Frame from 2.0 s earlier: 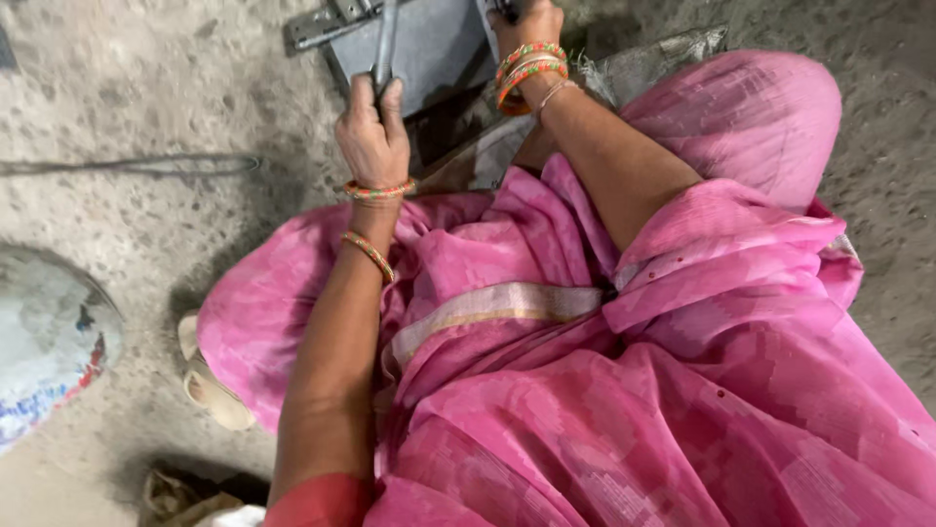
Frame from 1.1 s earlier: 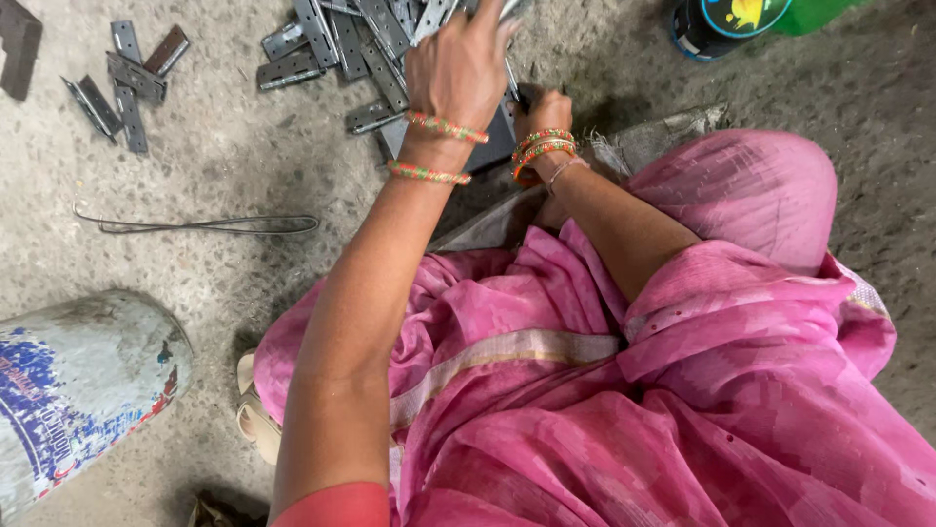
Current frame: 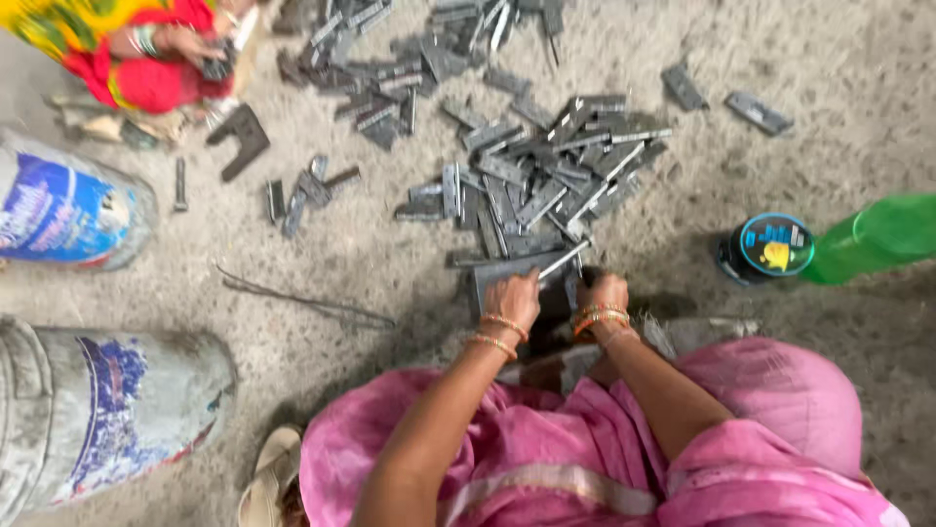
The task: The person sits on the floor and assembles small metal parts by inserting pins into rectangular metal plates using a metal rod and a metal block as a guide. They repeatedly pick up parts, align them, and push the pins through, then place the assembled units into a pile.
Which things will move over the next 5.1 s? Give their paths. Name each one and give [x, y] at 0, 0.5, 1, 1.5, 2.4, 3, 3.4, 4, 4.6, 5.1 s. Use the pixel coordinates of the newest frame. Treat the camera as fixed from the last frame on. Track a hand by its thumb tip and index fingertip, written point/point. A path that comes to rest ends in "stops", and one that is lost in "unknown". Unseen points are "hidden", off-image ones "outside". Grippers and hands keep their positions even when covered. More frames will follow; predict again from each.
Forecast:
long steel bolt-shaped rod: [557, 265] [518, 235] [537, 281] [504, 215] [493, 301] [517, 276] [532, 311] [538, 296] [426, 284] [447, 286]
steel hinge with holes: [575, 284] [565, 262] [563, 269] [560, 265] [550, 285] [559, 280] [570, 296] [582, 273] [607, 283] [621, 288]
left hand: [538, 276]/[539, 261] [512, 251]/[506, 242] [533, 309]/[521, 311] [520, 251]/[514, 253] [534, 302]/[531, 299] [522, 311]/[511, 319] [519, 342]/[509, 345] [525, 323]/[518, 322] [442, 294]/[460, 300] [479, 299]/[465, 302]
right hand: [572, 270]/[583, 254] [562, 271]/[574, 246] [550, 274]/[563, 252] [550, 270]/[560, 248] [556, 286]/[572, 267] [557, 296]/[585, 271] [571, 295]/[608, 288] [575, 276]/[590, 256] [598, 285]/[614, 253] unknown

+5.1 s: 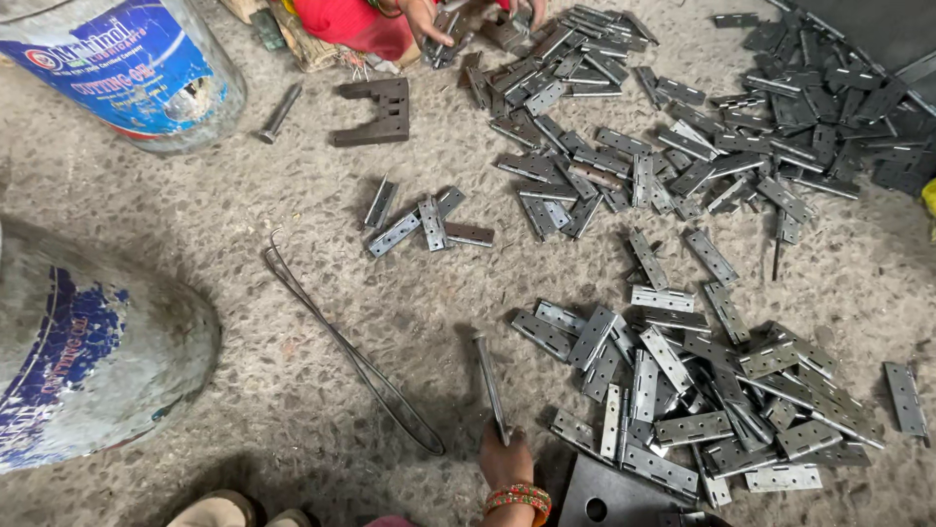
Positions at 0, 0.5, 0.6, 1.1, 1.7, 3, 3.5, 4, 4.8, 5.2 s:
long steel bolt-shaped rod: [490, 386] [492, 374] [485, 376] [485, 370] [449, 370] [631, 522] [627, 502] [634, 504] [625, 506] [615, 497]
steel hinge with holes: [674, 516] [682, 526] outside outside [667, 517] [675, 514] stops
left hand: [517, 426]/[498, 416] [531, 433]/[522, 416] [535, 434]/[529, 421] [522, 435]/[506, 419] [485, 424]/[456, 403] outside/[580, 522] [599, 514]/[573, 504] [601, 517]/[570, 506] [597, 522]/[566, 509] [593, 511]/[557, 502]

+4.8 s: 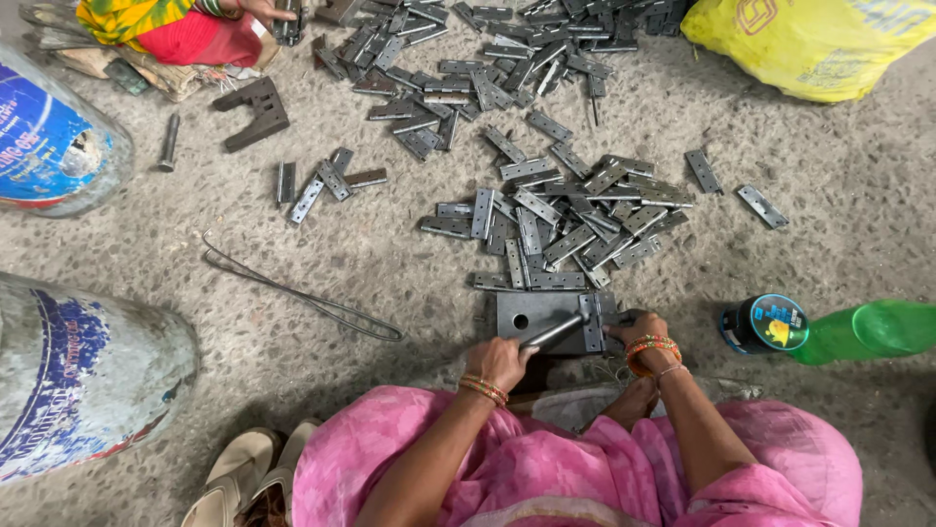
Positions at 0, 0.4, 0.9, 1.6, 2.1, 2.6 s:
long steel bolt-shaped rod: [554, 331] [545, 328] [510, 320] [505, 326] [537, 298] [568, 315]
left hand: [538, 350]/[516, 355] [533, 344]/[509, 353] [502, 340]/[486, 349] [502, 348]/[481, 358] [521, 337]/[503, 346] [546, 345]/[529, 349]
right hand: [595, 324]/[618, 317] [592, 320]/[613, 313] [606, 310]/[612, 295] [597, 315]/[612, 295] [578, 306]/[581, 290] [571, 313]/[575, 299]

